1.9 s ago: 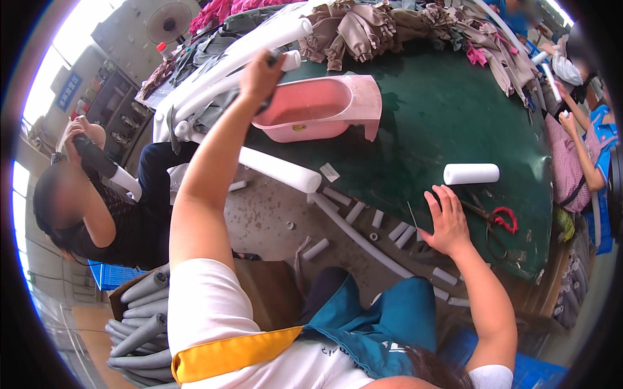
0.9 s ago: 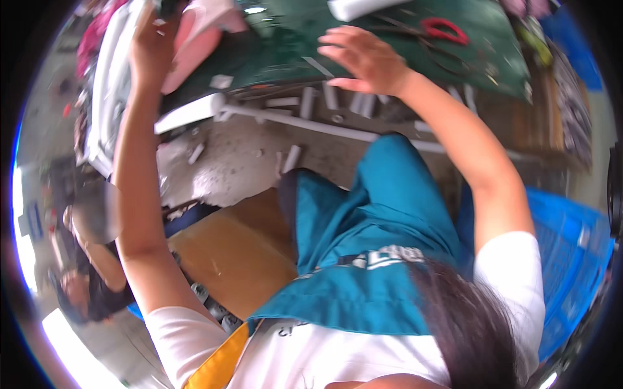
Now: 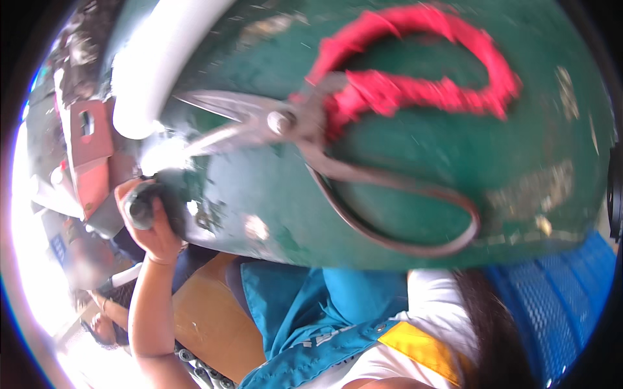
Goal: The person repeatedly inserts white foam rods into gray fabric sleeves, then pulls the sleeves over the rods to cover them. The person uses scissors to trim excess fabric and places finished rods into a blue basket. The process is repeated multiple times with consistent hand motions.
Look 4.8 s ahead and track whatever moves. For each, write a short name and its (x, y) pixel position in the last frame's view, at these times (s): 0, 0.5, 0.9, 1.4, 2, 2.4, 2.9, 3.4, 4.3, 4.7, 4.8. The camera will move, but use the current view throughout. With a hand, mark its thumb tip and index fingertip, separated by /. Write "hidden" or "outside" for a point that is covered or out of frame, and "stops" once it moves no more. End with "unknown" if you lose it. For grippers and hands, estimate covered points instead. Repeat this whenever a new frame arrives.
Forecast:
gray fabric sleeve: (109, 218) (101, 208) (106, 222) (113, 291) (155, 327) (158, 332) (182, 322) (235, 309) (244, 308) (245, 301) (245, 297)
long white foam rod: (339, 156) (360, 163) (381, 170) outside (225, 361) (325, 367) (339, 327) (369, 306) (370, 303) (374, 296) (378, 291)
left hand: (155, 193)/(148, 180) (168, 202)/(153, 182) (173, 169)/(153, 161) (145, 286)/(118, 286) (127, 318)/(126, 312) (160, 336)/(156, 331) (193, 318)/(156, 300) (229, 304)/(219, 292) (244, 320)/(250, 312) (249, 312)/(246, 309) (251, 313)/(247, 308)
right hand: (411, 173)/(415, 171) (429, 167)/(437, 166) (484, 161)/(497, 169) unknown

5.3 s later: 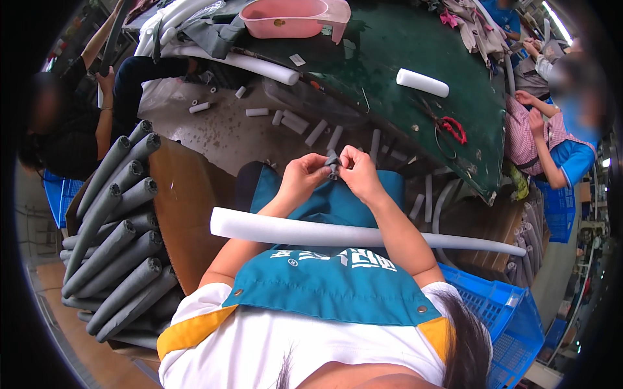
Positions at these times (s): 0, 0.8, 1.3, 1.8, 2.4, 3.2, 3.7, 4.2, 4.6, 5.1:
gray fabric sleeve: (332, 164) (319, 154) (311, 163) (311, 160) (307, 162) (308, 163) (326, 165) (311, 163) (288, 157) (294, 157)
long white foam rod: (365, 237) (394, 236) (404, 235) (407, 237) (405, 236) (391, 232) (360, 237) (361, 223) (357, 188) (356, 201)
left hand: (330, 169)/(329, 162) (312, 165)/(306, 158) (311, 168)/(305, 166) (304, 164)/(299, 162) (309, 166)/(301, 166) (314, 173)/(317, 173) (319, 175)/(318, 179) (328, 168)/(318, 155) (301, 161)/(291, 145) (302, 151)/(294, 140)
right hand: (336, 167)/(346, 165) (319, 178)/(320, 178) (318, 176)/(323, 169) (314, 175)/(325, 157) (317, 167)/(322, 160) (316, 162)/(321, 161) (336, 163)/(345, 167) (284, 228)/(275, 184) (313, 185)/(310, 138) (317, 200)/(319, 164)

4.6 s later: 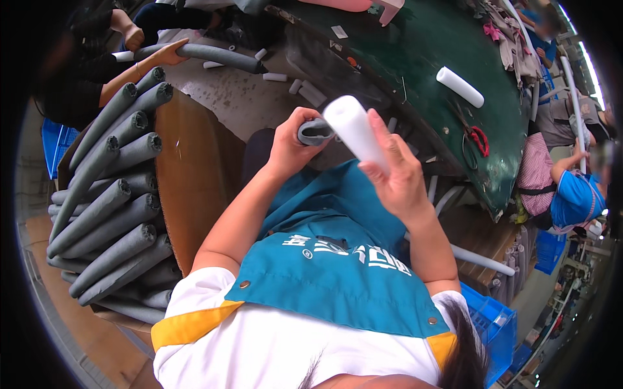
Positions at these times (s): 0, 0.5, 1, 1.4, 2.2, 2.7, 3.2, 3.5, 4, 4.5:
gray fabric sleeve: (313, 132) (324, 134) (336, 155) (345, 134) (329, 126) (328, 124) (312, 111) (314, 134) (306, 119) (304, 110)
long white foam rod: (394, 185) (387, 196) (379, 210) (381, 203) (373, 197) (364, 205) (359, 185) (355, 191) (352, 190) (354, 181)
left hand: (327, 139)/(320, 120) (333, 129)/(329, 116) (331, 156)/(348, 128) (333, 153)/(334, 139) (344, 159)/(341, 157) (344, 131)/(353, 132) (340, 118)/(345, 120) (319, 119)/(328, 124) (310, 110)/(320, 111) (330, 124)/(341, 125)
right hand: (345, 170)/(355, 120) (344, 187)/(355, 148) (356, 164)/(340, 148) (350, 159)/(356, 148) (349, 150)/(354, 146) (354, 147)/(354, 143) (351, 179)/(359, 163) (350, 184)/(355, 178) (337, 182)/(346, 167) (342, 172)/(351, 168)

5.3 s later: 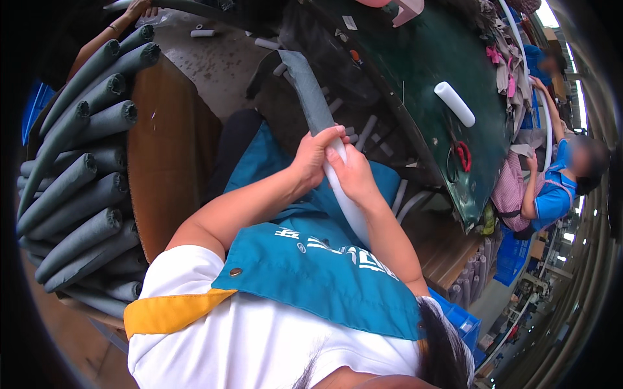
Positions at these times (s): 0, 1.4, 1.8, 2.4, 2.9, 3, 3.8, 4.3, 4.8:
gray fabric sleeve: (304, 86) (298, 71) (292, 59) (301, 77) (304, 71) (303, 70) (311, 93) (327, 115) (291, 131)
long white foam rod: (336, 180) (334, 176) (327, 162) (326, 163) (337, 165) (338, 164) (343, 171) (377, 168) (346, 184)
left hand: (338, 126)/(340, 131) (346, 130)/(341, 126) (323, 84)/(321, 81) (335, 102)/(334, 98) (326, 67)/(319, 62) (337, 87)/(325, 76) (325, 81)/(329, 77) (303, 75)/(303, 66) (204, 33)/(209, 26)
right hand: (326, 150)/(331, 151) (336, 154)/(332, 157) (333, 183)/(335, 175) (333, 179)/(334, 170) (344, 178)/(337, 173) (344, 172)/(335, 170) (354, 190)/(348, 187) (391, 189)/(398, 159) (330, 216)/(341, 170)

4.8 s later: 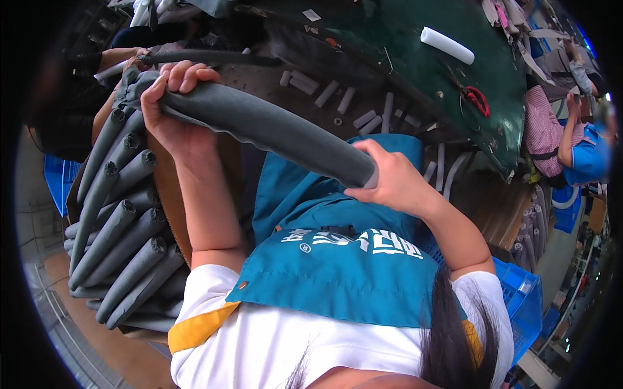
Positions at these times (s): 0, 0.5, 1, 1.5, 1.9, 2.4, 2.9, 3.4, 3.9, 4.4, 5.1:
gray fabric sleeve: (273, 129) (313, 117) (404, 141) (407, 152) (399, 147) (388, 151) (392, 163) (386, 162) (408, 164) (395, 167) (378, 189)
long white foam rod: (341, 160) (346, 145) (422, 148) (428, 164) (421, 156) (431, 156) (433, 158) (433, 160) (444, 185) (434, 168) (421, 177)
left hand: (169, 84)/(174, 77) (296, 92)/(298, 75) (356, 131)/(353, 113) (367, 171)/(395, 161) (366, 151)/(373, 139) (342, 151)/(352, 139) (348, 166)/(355, 158) (343, 161)/(341, 155) (308, 110)/(306, 127) (367, 179)/(350, 167) (337, 199)/(313, 215)
right hand: (345, 197)/(345, 150) (330, 165)/(341, 103) (424, 147)/(430, 128) (385, 154)/(407, 121) (385, 149)/(401, 122) (383, 147)/(388, 128) (384, 160)/(386, 141) (376, 163)/(375, 138) (399, 157)/(407, 154) (384, 161)/(389, 157) (378, 174)/(385, 174)

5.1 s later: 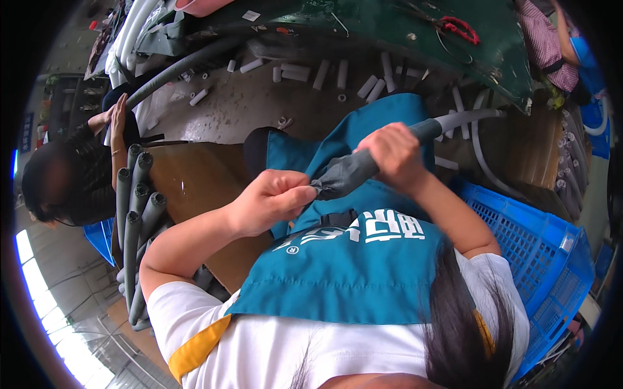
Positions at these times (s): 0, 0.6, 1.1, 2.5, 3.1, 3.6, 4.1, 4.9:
gray fabric sleeve: (362, 164) (331, 135) (314, 99) (341, 143) (337, 163) (346, 153) (322, 172) (319, 177)
long white foam rod: (414, 136) (376, 144) (360, 124) (379, 131) (373, 148) (370, 142) (351, 152) (356, 151)
left hand: (312, 189)/(294, 211) (297, 153)/(299, 88) (340, 96)/(336, 78) (279, 195)/(276, 179) (276, 221)/(278, 207) (270, 220)/(268, 196) (284, 223)/(295, 193) (263, 250)/(265, 220)
right hand: (365, 147)/(371, 144) (366, 149)/(373, 132) (350, 140)/(354, 111) (404, 111)/(394, 98) (417, 118)/(412, 110) (445, 107)/(443, 102) (399, 114)/(397, 110) (418, 109)/(417, 101)

